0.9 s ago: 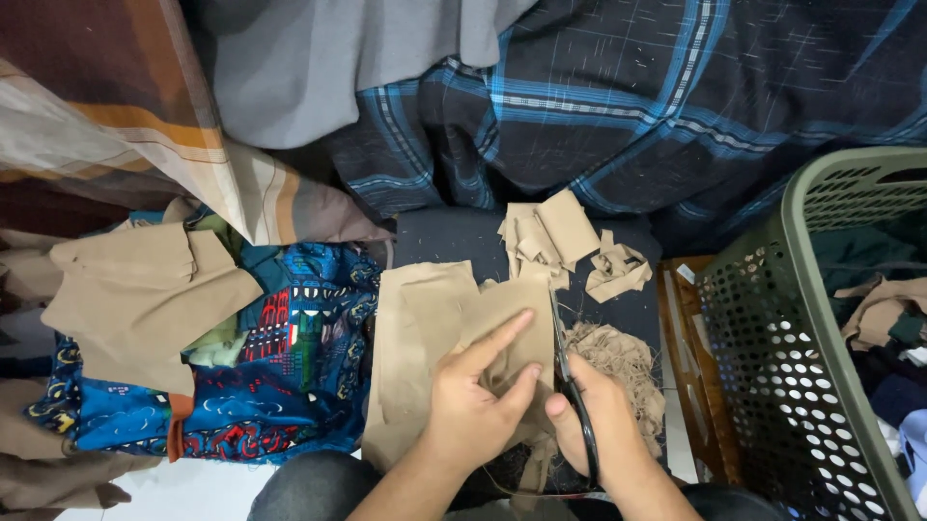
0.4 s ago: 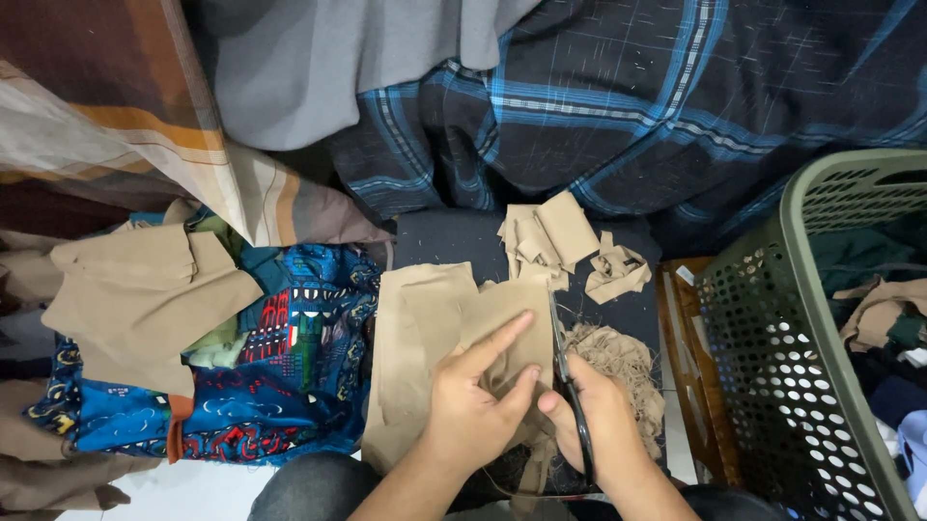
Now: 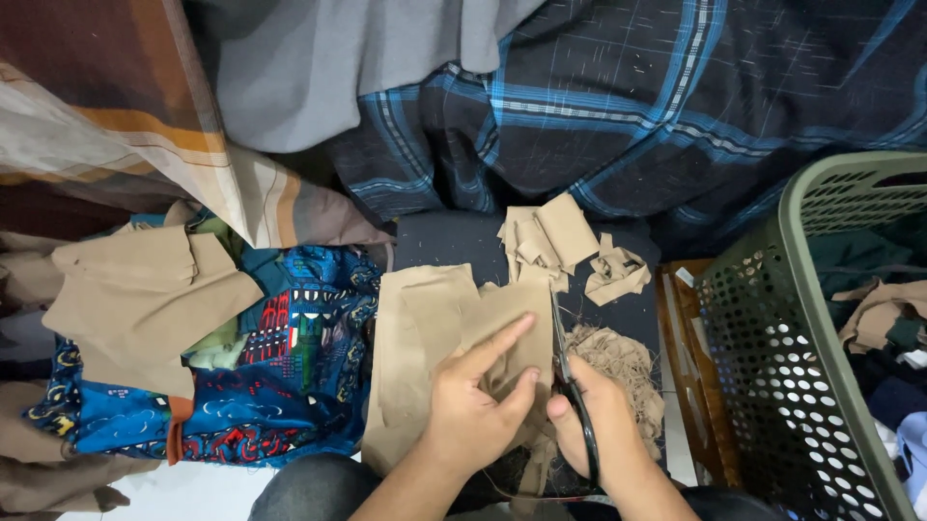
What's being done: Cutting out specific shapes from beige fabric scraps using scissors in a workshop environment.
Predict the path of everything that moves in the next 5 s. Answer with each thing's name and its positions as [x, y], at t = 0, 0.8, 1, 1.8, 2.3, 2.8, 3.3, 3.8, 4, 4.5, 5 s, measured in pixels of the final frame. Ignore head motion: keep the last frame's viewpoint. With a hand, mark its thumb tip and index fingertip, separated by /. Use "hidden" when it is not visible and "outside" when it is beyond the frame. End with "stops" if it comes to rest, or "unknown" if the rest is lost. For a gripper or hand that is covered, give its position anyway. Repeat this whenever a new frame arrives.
left hand: [531, 370]/[531, 317] [538, 376]/[539, 324] [538, 376]/[538, 326] [538, 376]/[540, 325] [537, 374]/[537, 322] [536, 374]/[537, 322] [524, 374]/[531, 324] [496, 377]/[531, 336] stops
right hand: [552, 407]/[546, 392] [556, 397]/[553, 395] [555, 396]/[553, 394] [549, 390]/[548, 390] [545, 387]/[549, 391] [543, 390]/[557, 397] [578, 406]/[549, 385] [569, 406]/[550, 386] [564, 403]/[552, 386] [563, 399]/[556, 386] [565, 396]/[556, 385]

